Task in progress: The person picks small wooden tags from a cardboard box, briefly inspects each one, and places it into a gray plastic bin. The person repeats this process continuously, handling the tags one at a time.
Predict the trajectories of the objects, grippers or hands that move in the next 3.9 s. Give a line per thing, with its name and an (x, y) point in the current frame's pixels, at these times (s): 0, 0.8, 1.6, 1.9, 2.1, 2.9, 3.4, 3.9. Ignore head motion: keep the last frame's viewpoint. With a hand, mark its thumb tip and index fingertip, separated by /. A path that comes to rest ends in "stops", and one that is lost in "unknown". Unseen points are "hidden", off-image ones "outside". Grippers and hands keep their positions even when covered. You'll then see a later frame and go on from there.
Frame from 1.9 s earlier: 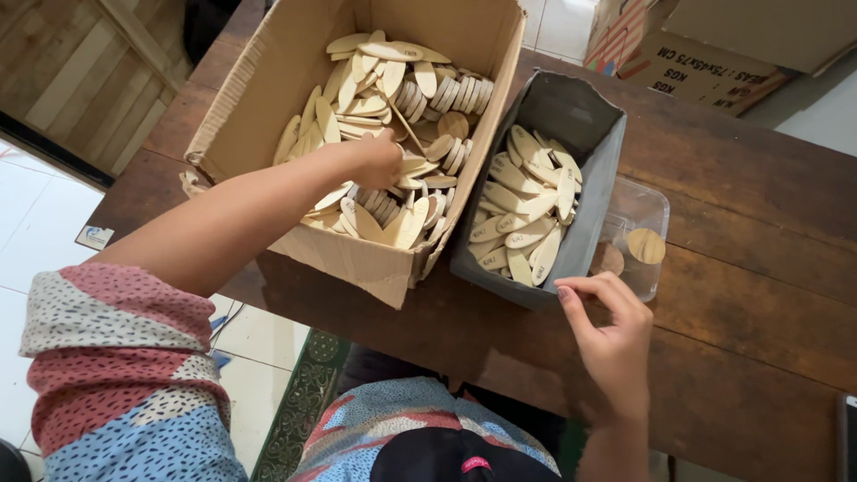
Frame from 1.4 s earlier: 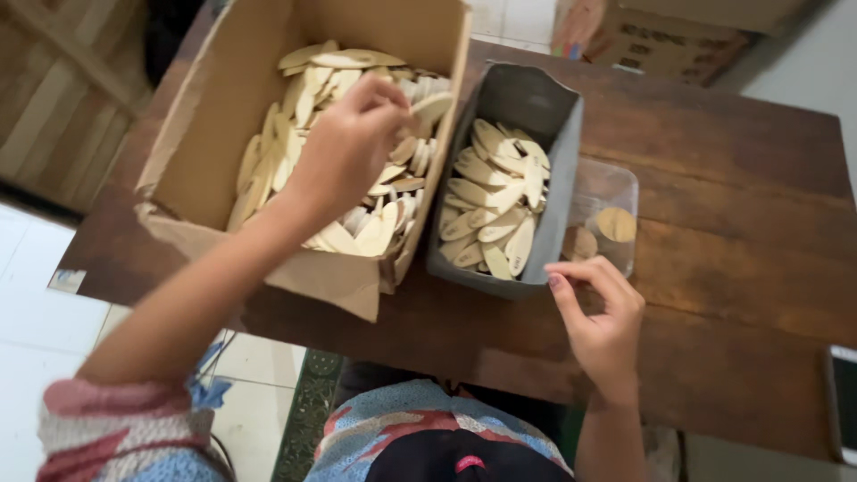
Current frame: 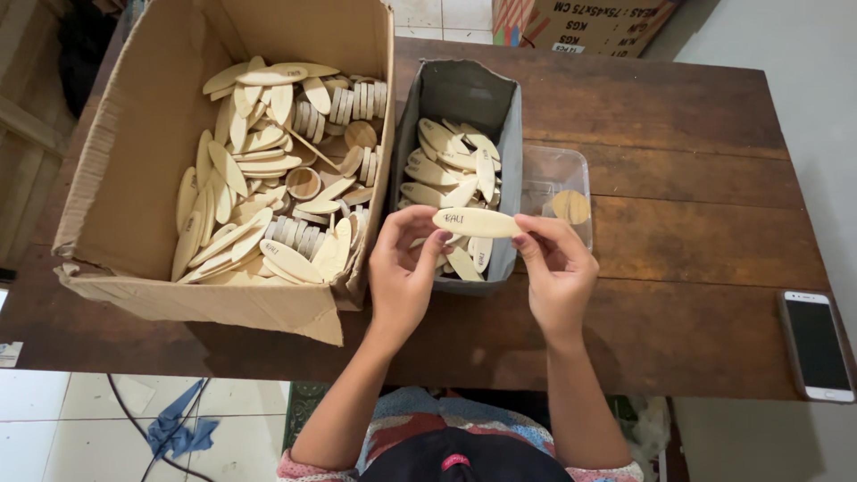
oval wooden tag: (478, 222) (485, 234) (481, 233) (480, 231) (480, 231) (482, 229) (475, 237) (460, 203)
left hand: (443, 231)/(432, 208) (436, 235)/(434, 228) (435, 234)/(433, 226) (438, 236)/(431, 220) (437, 237)/(431, 217) (439, 234)/(434, 223) (428, 234)/(427, 221) (439, 254)/(440, 235)
right hand: (518, 230)/(519, 217) (531, 231)/(521, 225) (526, 229)/(526, 221) (527, 230)/(528, 223) (529, 229)/(526, 222) (534, 224)/(521, 219) (509, 245)/(512, 227) (487, 196)/(509, 203)

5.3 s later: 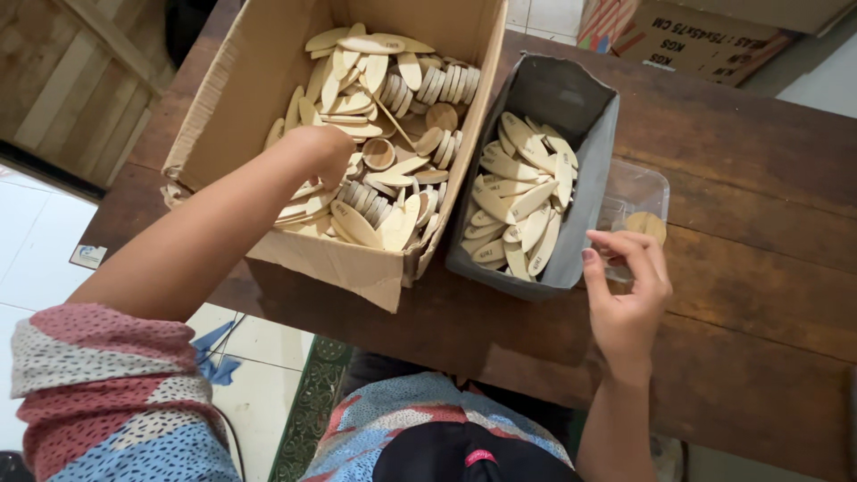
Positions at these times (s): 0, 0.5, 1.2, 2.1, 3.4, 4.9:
oval wooden tag: hidden (459, 138) (543, 258) (573, 226) (559, 228) (543, 245)
left hand: (321, 182)/(328, 176) (427, 104)/(431, 105) (557, 241)/(561, 208) (525, 227)/(525, 205) (518, 226)/(516, 215) (503, 219)/(498, 227)
right hand: (592, 248)/(591, 235) (598, 254)/(593, 245) (547, 253)/(567, 223) (600, 241)/(607, 219) (607, 236)/(600, 232) (577, 260)/(581, 254)

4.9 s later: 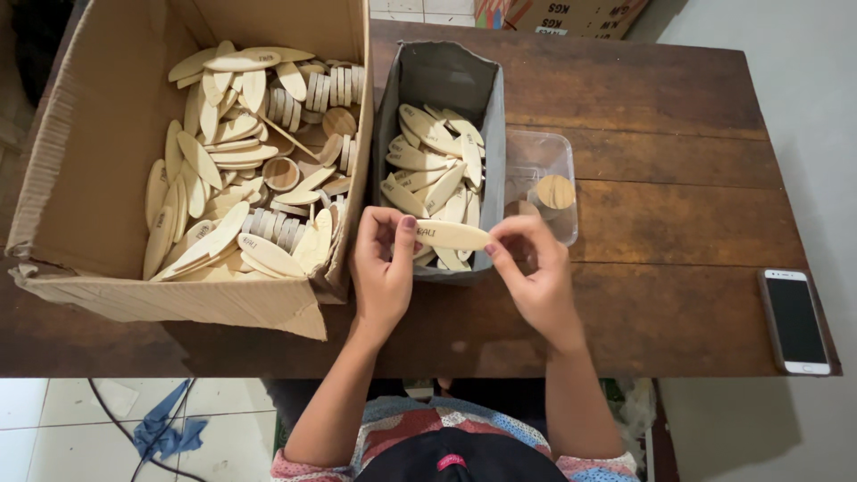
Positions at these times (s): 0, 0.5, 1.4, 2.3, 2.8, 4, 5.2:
oval wooden tag: (449, 236) (469, 151) (440, 142) stops
left hand: (408, 218)/(408, 226) (408, 324)/(405, 322) (238, 193)/(241, 203) (213, 180)/(213, 156) (230, 195)/(228, 171) (403, 257)/(401, 232) (422, 236)/(407, 205)
right hand: (487, 242)/(490, 235) (484, 151)/(506, 160) (467, 225)/(466, 221) (483, 257)/(476, 251) (471, 265)/(466, 262) (477, 243)/(472, 224) (487, 223)/(485, 215)

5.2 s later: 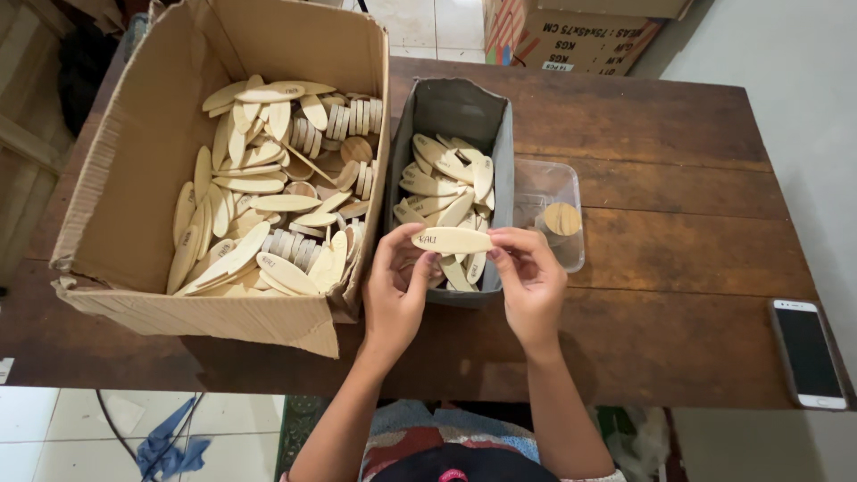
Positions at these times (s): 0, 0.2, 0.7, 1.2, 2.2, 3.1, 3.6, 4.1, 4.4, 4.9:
oval wooden tag: (453, 240) (454, 244) (451, 246) (456, 258) (459, 249) (456, 255) (466, 188) (444, 170) hidden hidden
left hand: (432, 257)/(419, 227) (426, 257)/(420, 229) (422, 262)/(416, 233) (419, 260)/(427, 255) (417, 261)/(419, 241) (416, 259)/(417, 260) (438, 306)/(420, 285) (398, 377)/(382, 362) (256, 164)/(259, 156) (270, 204)/(278, 192)
right hand: (495, 245)/(493, 238) (495, 248)/(495, 241) (489, 253)/(491, 243) (502, 248)/(503, 243) (504, 247)/(510, 244) (506, 248)/(503, 246) (494, 183)/(503, 188) (441, 158)/(460, 160) (456, 234)/(459, 244) (509, 251)/(507, 251)

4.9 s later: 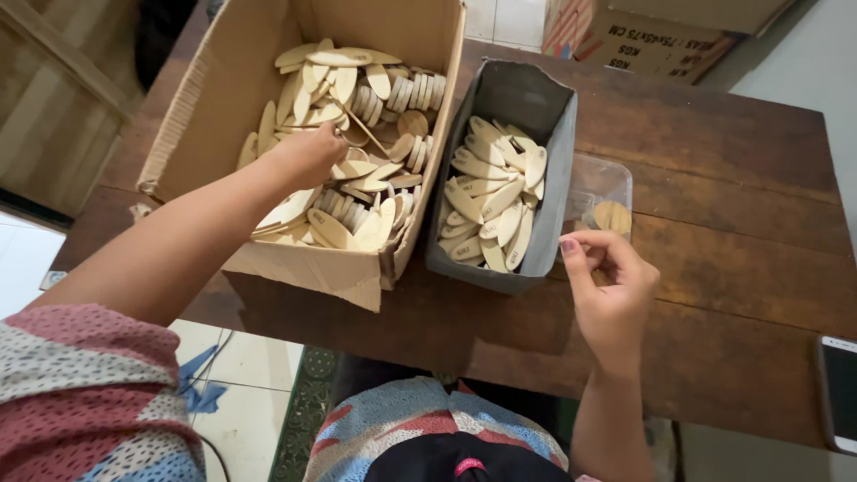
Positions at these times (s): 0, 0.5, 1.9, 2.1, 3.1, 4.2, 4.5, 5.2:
oval wooden tag: (348, 169) (350, 88) (516, 230) (514, 231) (515, 235) (519, 235) stops
left hand: (325, 169)/(334, 158) (340, 100)/(345, 96) (486, 239)/(469, 214) (485, 239)/(468, 216) (473, 233)/(470, 225) (472, 233)/(473, 222) (473, 231)/(476, 224) (472, 243)/(472, 239)
right hand: (568, 240)/(566, 240) (560, 248)/(558, 247) (546, 242)/(550, 220) (544, 243)/(549, 220) (554, 240)/(547, 234) (563, 242)/(565, 234) (566, 238)/(565, 232) (573, 230)/(571, 228)

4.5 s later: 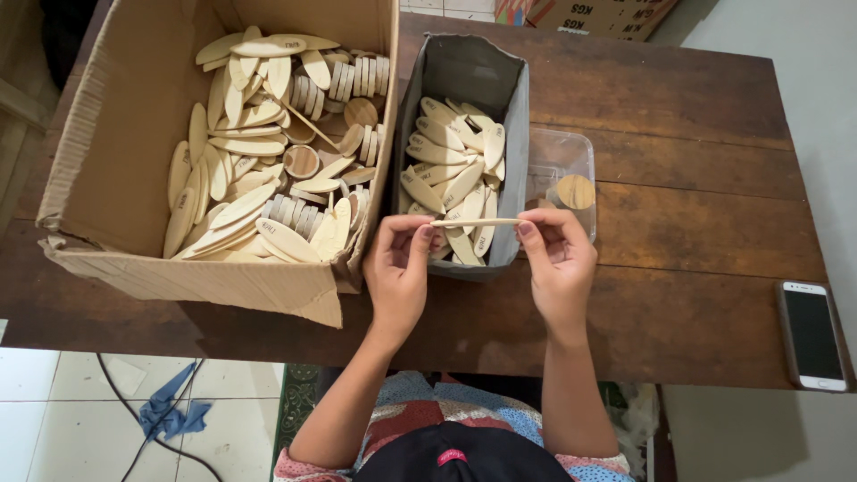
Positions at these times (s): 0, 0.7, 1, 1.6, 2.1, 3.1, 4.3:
oval wooden tag: (477, 222) (479, 217) (459, 215) (463, 227) (468, 222) hidden hidden
left hand: (429, 225)/(430, 217) (428, 237)/(428, 233) (400, 340)/(418, 328) (285, 104)/(277, 106) (286, 155)/(289, 148) (451, 246)/(441, 222) (436, 230)/(434, 210)
right hand: (525, 221)/(524, 214) (531, 212)/(530, 210) (480, 207)/(483, 208) (456, 229)/(452, 216) (459, 226)/(457, 222) (504, 251)/(537, 200) (511, 232)/(520, 222)

